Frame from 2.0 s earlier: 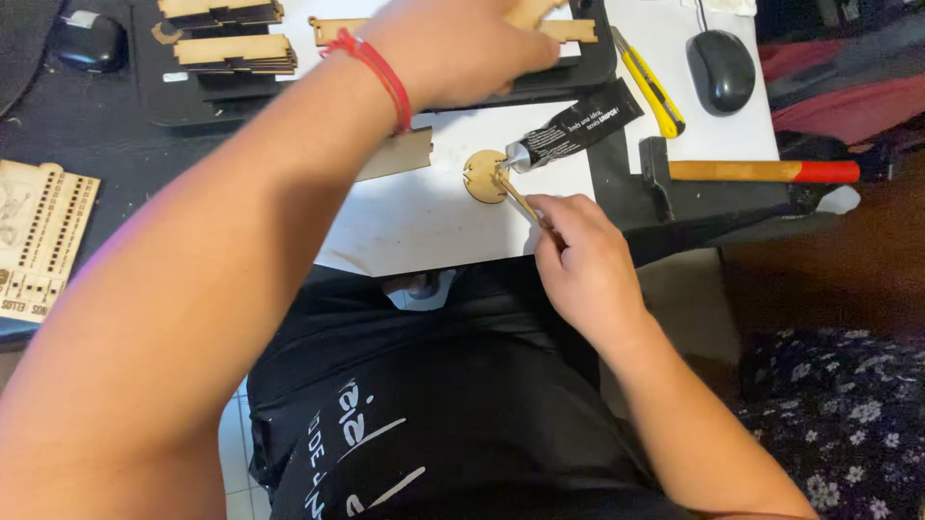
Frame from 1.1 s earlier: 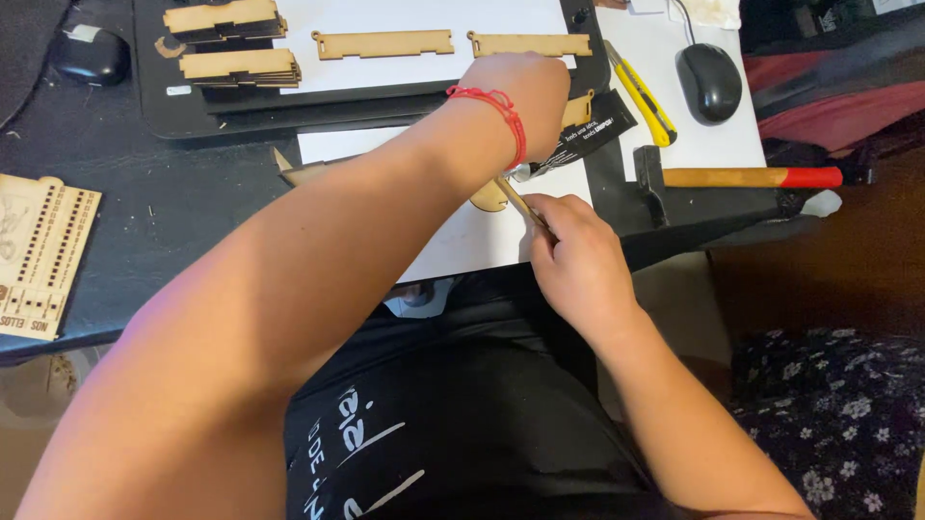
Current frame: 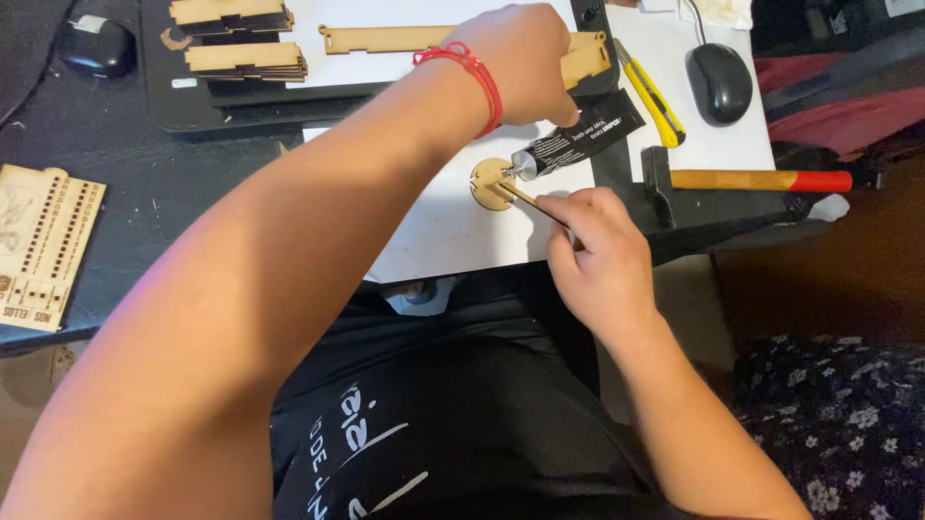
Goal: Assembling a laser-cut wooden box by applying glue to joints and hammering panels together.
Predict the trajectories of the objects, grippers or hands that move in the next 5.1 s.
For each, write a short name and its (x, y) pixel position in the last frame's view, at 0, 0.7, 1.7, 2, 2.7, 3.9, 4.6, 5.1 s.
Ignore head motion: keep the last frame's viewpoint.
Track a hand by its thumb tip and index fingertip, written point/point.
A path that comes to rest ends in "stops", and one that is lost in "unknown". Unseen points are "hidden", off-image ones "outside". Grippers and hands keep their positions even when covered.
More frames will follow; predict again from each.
narrow notched wooden panel with ring tab: (556, 68) (449, 144) (442, 274) (433, 274) (439, 283) (431, 243) (433, 253) (434, 257)
thin wooden glue applicator stick: (539, 207) (628, 226) (529, 280) (525, 286) (519, 279) (516, 335) (519, 332) (522, 328)
left hand: (569, 121)/(533, 92) (430, 171)/(463, 161) (396, 309)/(455, 291) (392, 308)/(452, 279) (406, 305)/(451, 289) (404, 269)/(450, 241) (403, 281)/(446, 271) (403, 282)/(444, 267)
right hand: (565, 230)/(541, 201) (639, 230)/(638, 213) (557, 296)/(527, 277) (561, 296)/(525, 284) (554, 286)/(517, 274) (549, 342)/(509, 325) (553, 343)/(521, 324) (556, 334)/(524, 324)

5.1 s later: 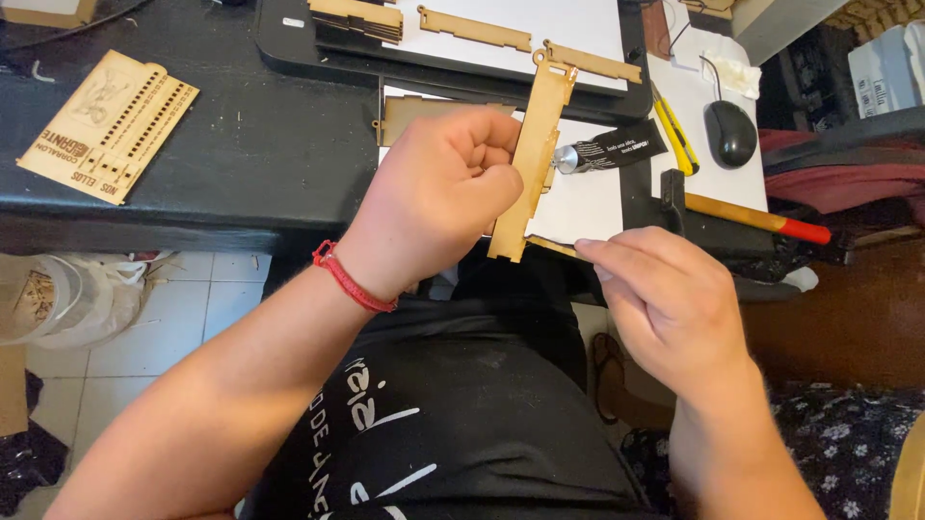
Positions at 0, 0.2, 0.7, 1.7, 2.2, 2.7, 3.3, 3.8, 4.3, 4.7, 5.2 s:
narrow notched wooden panel with ring tab: (530, 163) (534, 163) (539, 171) (510, 219) (523, 206) (512, 202) stops
thin wooden glue applicator stick: (578, 254) (572, 264) (575, 262) (623, 186) (596, 162) (576, 183) (574, 185) (569, 186) (565, 193) (569, 190) (568, 185)
left hand: (499, 182)/(535, 175) (499, 181)/(545, 175) (507, 185)/(539, 183) (487, 224)/(511, 213) (503, 208)/(523, 206) (494, 203)/(518, 197) stops
right hand: (607, 264)/(582, 249) (599, 276)/(576, 258) (603, 269)/(579, 255) (630, 201)/(619, 187) (603, 173)/(596, 173) (591, 199)/(582, 183) (591, 199)/(582, 182) (584, 200)/(574, 182) (576, 205)/(566, 188) (583, 204)/(573, 180) (585, 198)/(569, 177)

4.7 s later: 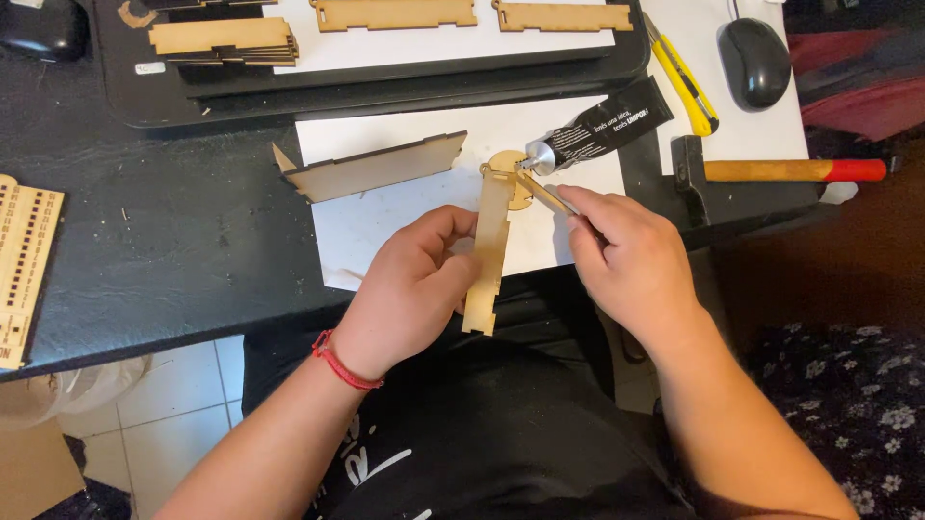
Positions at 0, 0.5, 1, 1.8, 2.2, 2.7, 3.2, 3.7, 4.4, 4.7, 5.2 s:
narrow notched wooden panel with ring tab: (488, 251) (487, 252) (488, 253) (483, 259) (461, 302) (435, 331) (441, 331) (440, 329) (456, 339) (460, 339) (463, 336)
thin wooden glue applicator stick: (558, 205) (556, 199) (550, 217) (700, 225) (697, 335) (558, 433) (539, 417) (546, 423) (546, 418) (551, 420) (548, 429)
left hand: (463, 262)/(495, 241) (460, 264)/(491, 245) (459, 262)/(491, 243) (457, 262)/(470, 256) (440, 317)/(455, 320) (397, 362)/(426, 328) (400, 363)/(426, 330) (400, 364)/(435, 332) (407, 369)/(436, 360) (412, 363)/(441, 353) (416, 365)/(449, 349)
right hand: (579, 220)/(561, 191) (580, 213)/(555, 188) (570, 223)/(545, 197) (697, 250)/(661, 213) (693, 370)/(700, 322) (573, 447)/(553, 423) (552, 430)/(531, 410) (561, 434)/(543, 421) (561, 428)/(539, 412) (566, 430)/(541, 416) (571, 440)/(541, 426)

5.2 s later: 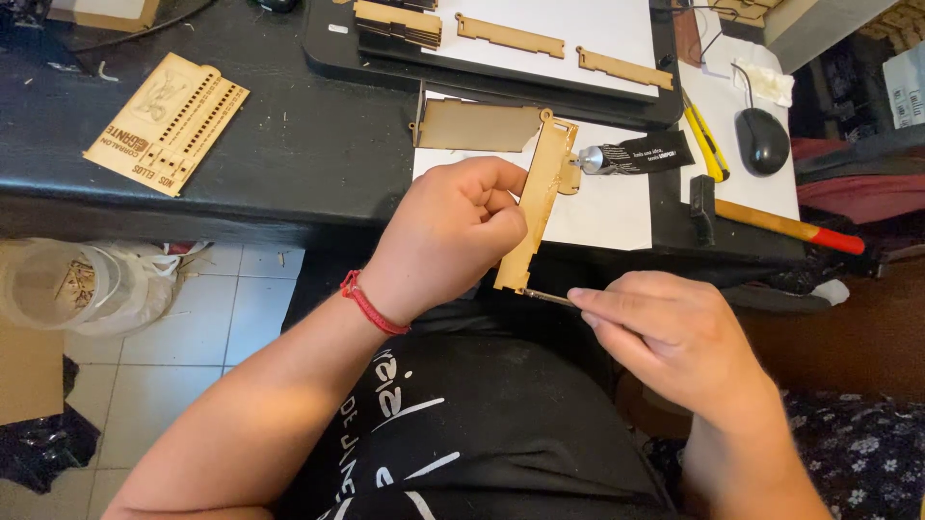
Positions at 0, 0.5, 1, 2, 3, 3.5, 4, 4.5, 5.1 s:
narrow notched wooden panel with ring tab: (535, 205) (534, 209) (537, 209) (542, 222) (541, 238) (542, 235) (546, 239) (552, 257) (547, 255)
thin wooden glue applicator stick: (575, 303) (586, 290) (581, 302) (590, 284) (598, 283) (594, 287) (600, 281) (615, 267) (631, 251)
left hand: (498, 218)/(520, 219) (501, 219)/(521, 224) (500, 218)/(525, 223) (510, 234)/(538, 225) (517, 243)/(550, 238) (507, 237)/(550, 234) (511, 248)/(549, 240) (533, 259)/(564, 255) (517, 265)/(557, 260)
right hand: (591, 316)/(571, 298) (599, 300)/(588, 285) (596, 308)/(582, 297) (607, 298)/(591, 275) (604, 286)/(596, 276) (609, 291)/(595, 279) (615, 284)/(599, 269) (625, 273)/(616, 256) (640, 258)/(639, 249)

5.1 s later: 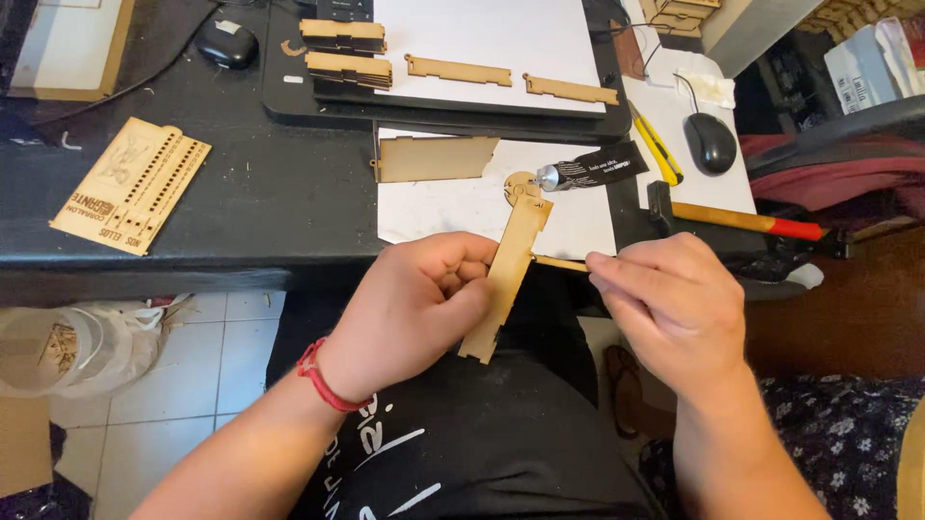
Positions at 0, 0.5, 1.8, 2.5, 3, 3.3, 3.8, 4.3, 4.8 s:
narrow notched wooden panel with ring tab: (504, 279) (507, 288) (508, 295) (505, 239) (506, 228) (508, 227) stops
thin wooden glue applicator stick: (585, 266) (597, 253) (614, 238) (560, 311) (564, 313) (557, 321) (567, 320) (569, 316) (572, 308)
left hand: (477, 291)/(514, 282) (479, 295)/(519, 282) (476, 307)/(492, 315) (476, 249)/(500, 238) (478, 244)/(502, 229) stops
right hand: (595, 271)/(592, 264) (608, 261)/(603, 251) (638, 243)/(627, 230) (572, 312)/(560, 305) (587, 322)/(567, 305) (578, 327)/(559, 313) (584, 319)/(568, 311) (579, 318)/(569, 307) (582, 304)/(569, 302)

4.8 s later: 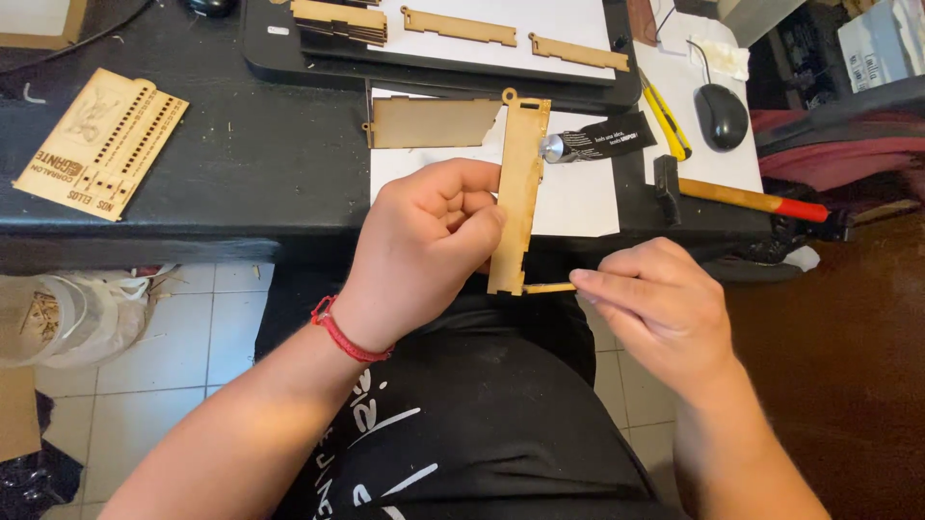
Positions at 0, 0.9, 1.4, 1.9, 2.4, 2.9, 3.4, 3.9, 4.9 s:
narrow notched wooden panel with ring tab: (517, 196) (514, 198) (513, 215) (492, 235) (444, 260) (440, 258) (444, 224) (457, 189) (446, 104)
thin wooden glue applicator stick: (575, 286) (590, 278) (626, 267) (589, 216) (570, 187) (572, 182) (579, 190) stops
left hand: (485, 214)/(506, 207) (483, 214)/(515, 197) (503, 227)/(520, 207) (483, 251)/(483, 245) (440, 272)/(435, 271) (435, 271)/(427, 270) (442, 238)/(436, 233) (457, 215)/(455, 205) (383, 118)/(347, 72)
right hand: (586, 283)/(573, 280) (597, 279)/(587, 270) (631, 267)/(630, 257) (591, 218)/(589, 208) (570, 191)/(565, 180) (574, 190)/(568, 180) (545, 255)/(546, 257) (510, 197)/(511, 196) (504, 80)/(500, 77)

